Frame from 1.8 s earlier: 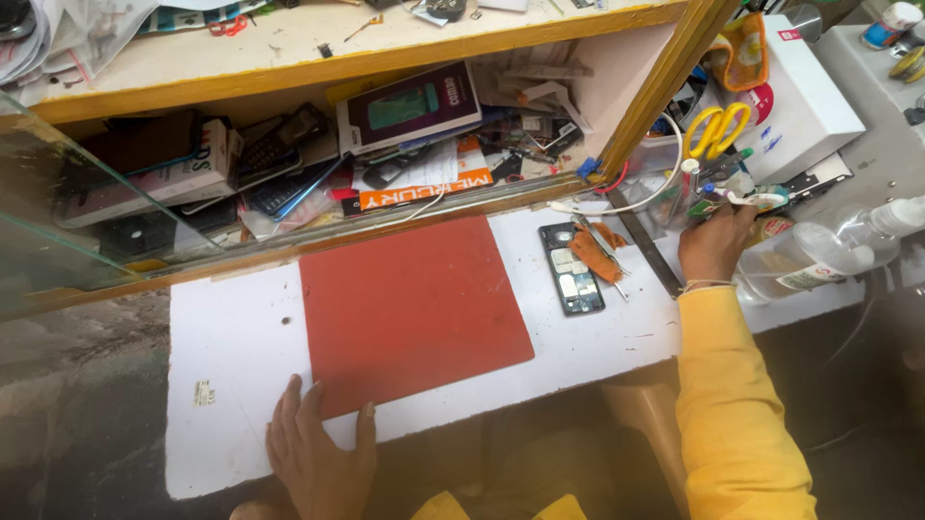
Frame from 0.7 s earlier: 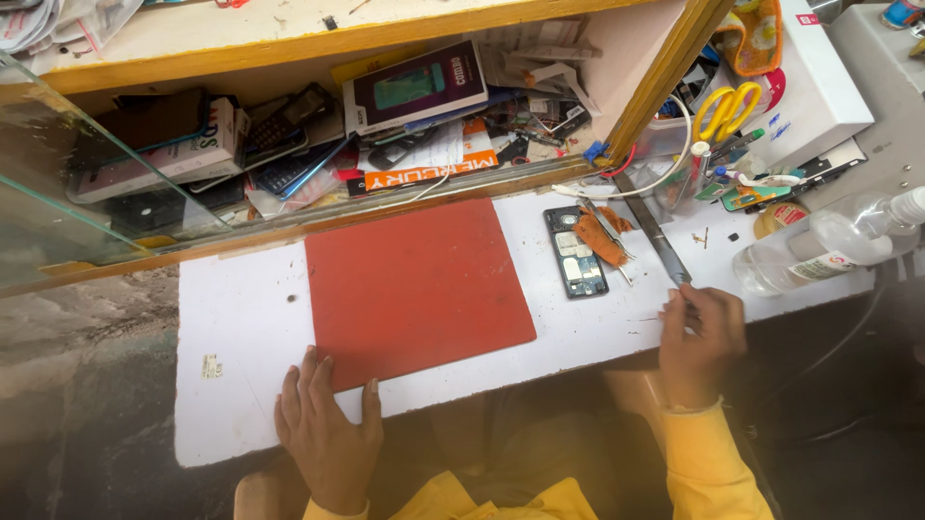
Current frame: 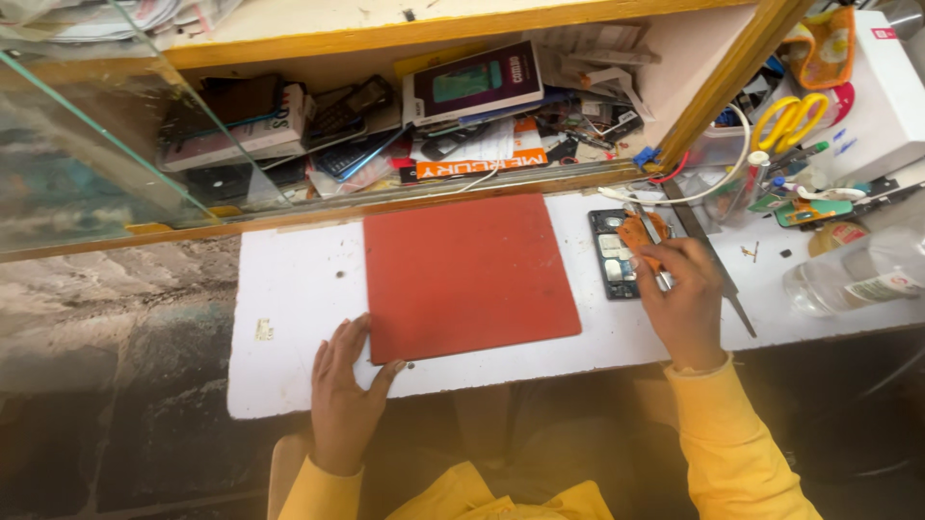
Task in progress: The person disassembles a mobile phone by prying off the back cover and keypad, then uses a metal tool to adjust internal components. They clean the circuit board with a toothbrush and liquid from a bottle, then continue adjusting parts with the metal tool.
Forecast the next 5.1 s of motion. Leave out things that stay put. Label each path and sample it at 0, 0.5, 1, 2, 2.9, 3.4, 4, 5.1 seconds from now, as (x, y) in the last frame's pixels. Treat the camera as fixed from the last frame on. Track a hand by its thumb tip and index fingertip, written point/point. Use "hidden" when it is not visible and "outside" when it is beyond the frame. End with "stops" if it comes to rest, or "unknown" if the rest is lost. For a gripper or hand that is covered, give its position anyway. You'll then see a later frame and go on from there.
phone circuit board with screen: (617, 256) (617, 256) (617, 256) (613, 253) (503, 302) (485, 292) (467, 289) (465, 288)
black phone front housing: (617, 254) (617, 254) (617, 254) (613, 251) (503, 302) (485, 292) (467, 289) (465, 288)
long steel tweezers: (644, 245) (644, 245) (644, 245) (644, 245) (644, 245) (644, 245) (644, 245) (616, 247)
small grey screwdriver: (655, 237) (688, 260) stops
orange cloth: (640, 237) (640, 237) (639, 229) (758, 255) stops
small round phone speaker: hidden hidden hidden hidden (466, 304) (450, 295) hidden (458, 256)
left hand: (400, 360)/(365, 317) (401, 370)/(359, 325) (400, 370)/(369, 331) (399, 376)/(371, 331) (450, 306)/(444, 273) (435, 289)/(434, 269) (439, 265)/(418, 249) (424, 240)/(463, 224)
right hand: (634, 260)/(641, 248) (581, 320)/(587, 302) (642, 248)/(650, 246) (599, 279)/(635, 250) (535, 331)/(543, 266) (502, 320)/(516, 258) (569, 272)/(576, 256) (642, 262)/(652, 261)

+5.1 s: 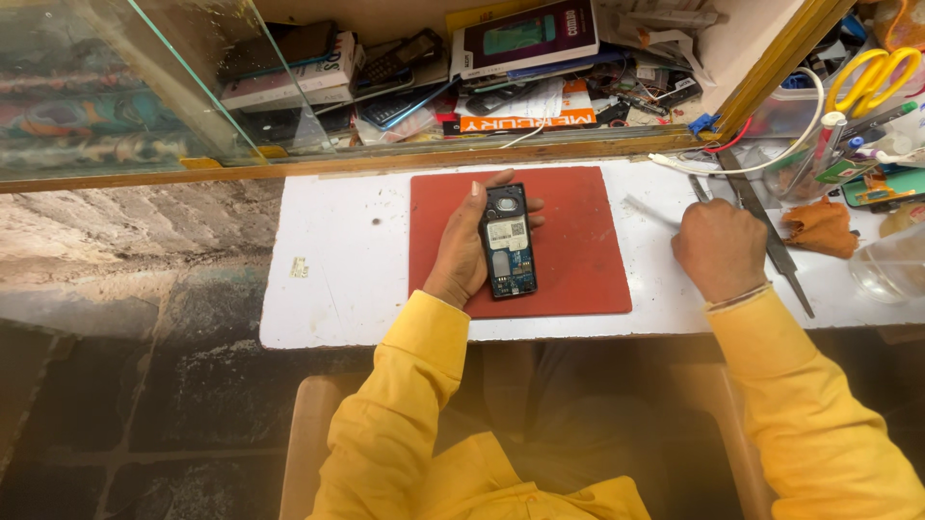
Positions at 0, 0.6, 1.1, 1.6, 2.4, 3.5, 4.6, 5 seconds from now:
long steel tweezers: (663, 218) (664, 218) (677, 213) (615, 220) (615, 232) (622, 229) (576, 226) (598, 209)
right hand: (690, 232)/(701, 232) (672, 232)/(685, 231) (672, 229)/(665, 216) (608, 236)/(602, 218) (587, 245)/(602, 225) (604, 223)/(607, 216) (547, 210)/(547, 200) (567, 202)/(577, 194)

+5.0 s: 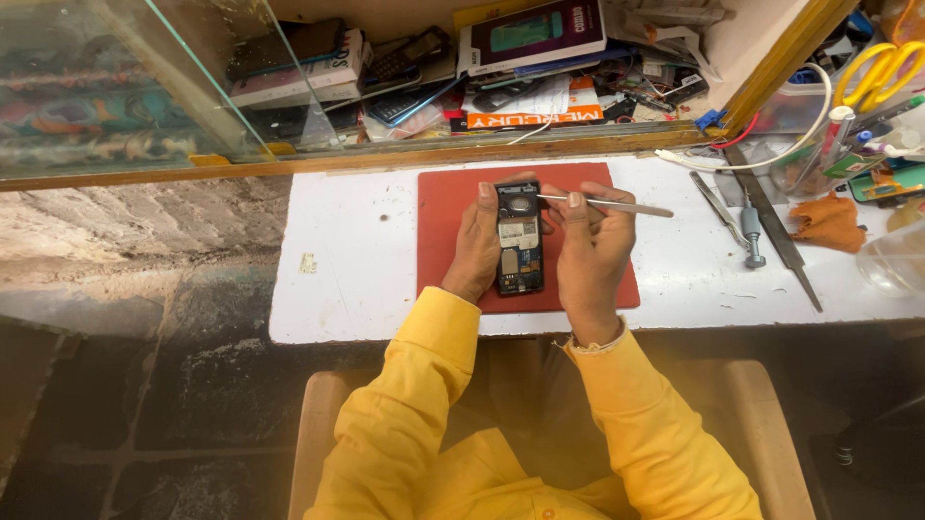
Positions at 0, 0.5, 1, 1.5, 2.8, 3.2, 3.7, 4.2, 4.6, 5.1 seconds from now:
phone circuit board with screen: (519, 237) (507, 227) (510, 228) (507, 232) (505, 225) (505, 223) (505, 221) (510, 234) (518, 242) (520, 242)
black phone front housing: (519, 237) (507, 227) (510, 228) (507, 232) (505, 225) (505, 223) (505, 221) (510, 234) (518, 242) (520, 242)
long steel tweezers: (607, 204) (600, 268) (594, 268) (605, 241) (561, 284) (518, 311) (521, 310) (596, 244) (609, 201) (590, 192)
small round phone speaker: (519, 204) (498, 191) (501, 193) (500, 196) (491, 197) (491, 194) (491, 190) (507, 201) (521, 208) (524, 208)
left hand: (483, 184)/(532, 178) (458, 178)/(507, 165) (461, 179)/(510, 166) (460, 177)/(514, 169) (457, 187)/(500, 165) (454, 186)/(490, 168) (456, 183)/(488, 163) (467, 183)/(511, 153) (482, 186)/(533, 169) (494, 191)/(535, 172)
right hand: (576, 196)/(585, 188) (571, 261)/(568, 249) (564, 258)/(560, 247) (582, 241)/(574, 235) (532, 274)/(529, 262) (510, 294)/(502, 272) (511, 293)/(504, 272) (582, 242)/(592, 222) (567, 200)/(575, 182) (545, 195)/(536, 181)

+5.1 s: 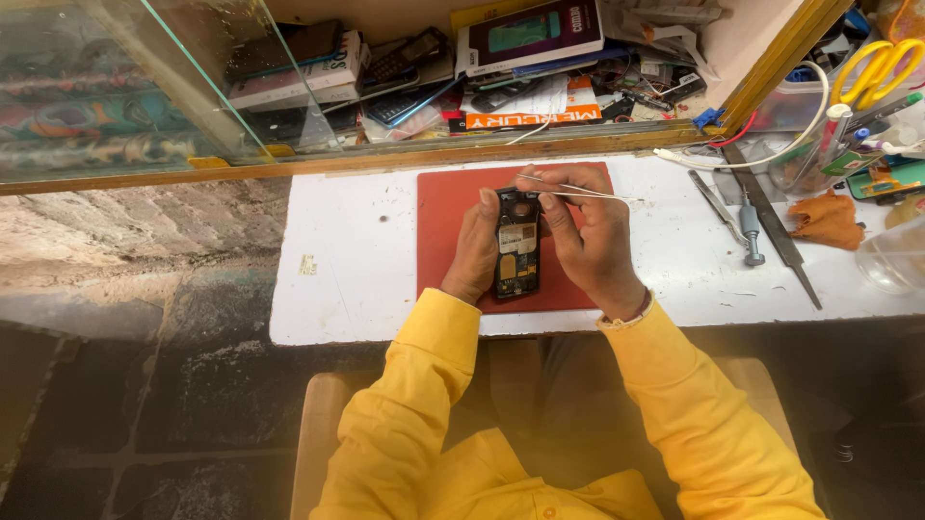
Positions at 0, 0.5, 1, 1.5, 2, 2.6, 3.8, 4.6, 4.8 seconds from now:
long steel tweezers: (585, 192) (557, 139) (532, 114) (541, 112) (599, 145) (616, 214) (613, 169) (607, 207) (605, 207)
left hand: (490, 192)/(532, 173) (543, 231)/(536, 209) (547, 228)/(499, 183) (565, 237)/(498, 190) (556, 223)/(497, 189) (555, 222)/(497, 189) (554, 225)/(496, 194) (540, 222)/(494, 189) (545, 218)/(494, 190)
right hand: (541, 196)/(532, 181) (533, 168)/(529, 149) (520, 148)/(514, 134) (526, 144)/(527, 136) (576, 152)/(586, 138) (576, 205)/(590, 189) (582, 179)/(585, 166) (569, 207)/(570, 195) (566, 209)/(568, 195)

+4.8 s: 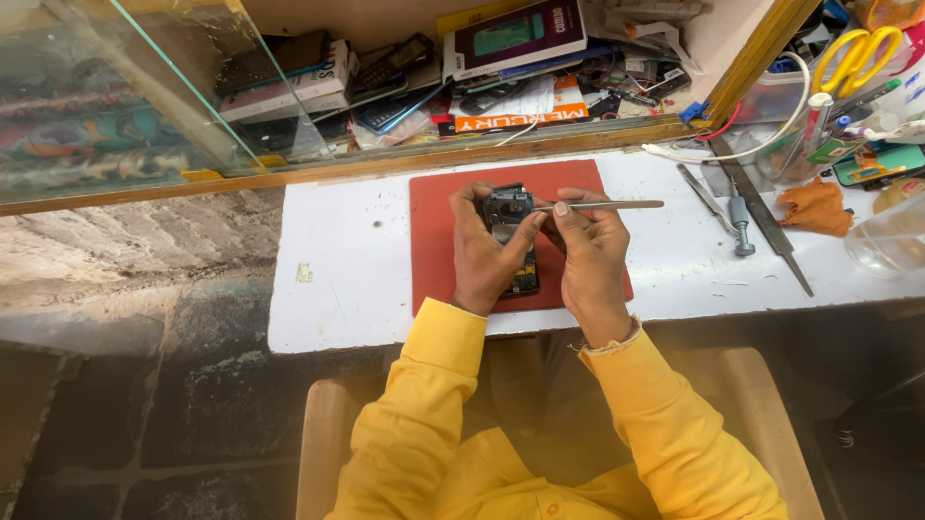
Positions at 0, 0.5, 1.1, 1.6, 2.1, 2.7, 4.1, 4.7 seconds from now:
phone circuit board with screen: (512, 241) (512, 239) (509, 239) (496, 237) (475, 241) (486, 246) (448, 272) (421, 272)
black phone front housing: (515, 240) (515, 238) (516, 238) (515, 231) (507, 228) (514, 238) (591, 205) (670, 223)
long steel tweezers: (600, 205) (595, 214) (604, 238) (615, 265) (607, 264) (605, 267) (710, 243) (773, 161)
left hand: (540, 218)/(489, 191) (544, 213)/(501, 183) (536, 209)/(493, 186) (509, 209)/(469, 195) (464, 197)/(452, 195) (477, 201)/(455, 203) (424, 238)/(441, 212) (356, 233)/(403, 243)
right hand: (561, 207)/(562, 194) (558, 210)/(559, 197) (566, 242)/(565, 231) (567, 267)/(573, 246) (540, 265)/(556, 237) (533, 272)/(560, 246) (637, 238)/(676, 217) (724, 192)/(755, 176)

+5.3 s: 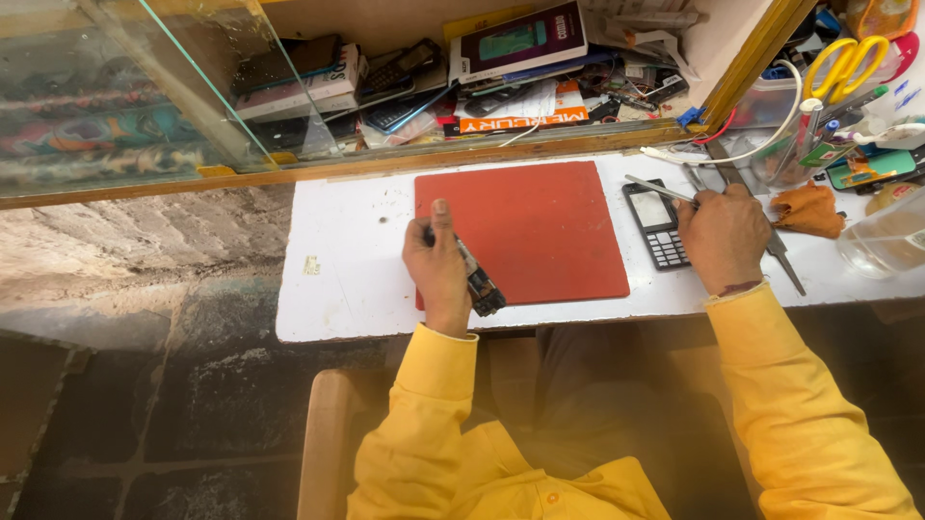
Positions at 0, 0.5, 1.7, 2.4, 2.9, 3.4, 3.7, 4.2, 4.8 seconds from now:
phone circuit board with screen: (471, 274) (523, 259) (540, 253) (541, 259) (530, 262) (513, 247) stops
black phone front housing: (658, 224) (658, 224) (658, 224) (658, 224) (658, 224) (658, 224) (658, 224) (661, 226) (665, 203)
long steel tweezers: (666, 192) (697, 194) stops
small round phone speaker: hidden hidden (539, 231) (558, 223) (565, 221) (602, 191) (669, 173) (659, 201) (646, 186)
left hand: (439, 208)/(449, 231) (514, 188)/(503, 215) (516, 195)/(523, 206) (493, 199)/(524, 210) (481, 199)/(515, 212) (453, 198)/(490, 204) stops
right hand: (679, 204)/(700, 202) (564, 269)/(564, 240) (547, 234)/(552, 227) (562, 224)/(562, 203) (571, 223)/(568, 210) (608, 198)/(609, 186) (675, 173)/(682, 166) (666, 212)/(676, 199) (610, 228)/(620, 217)

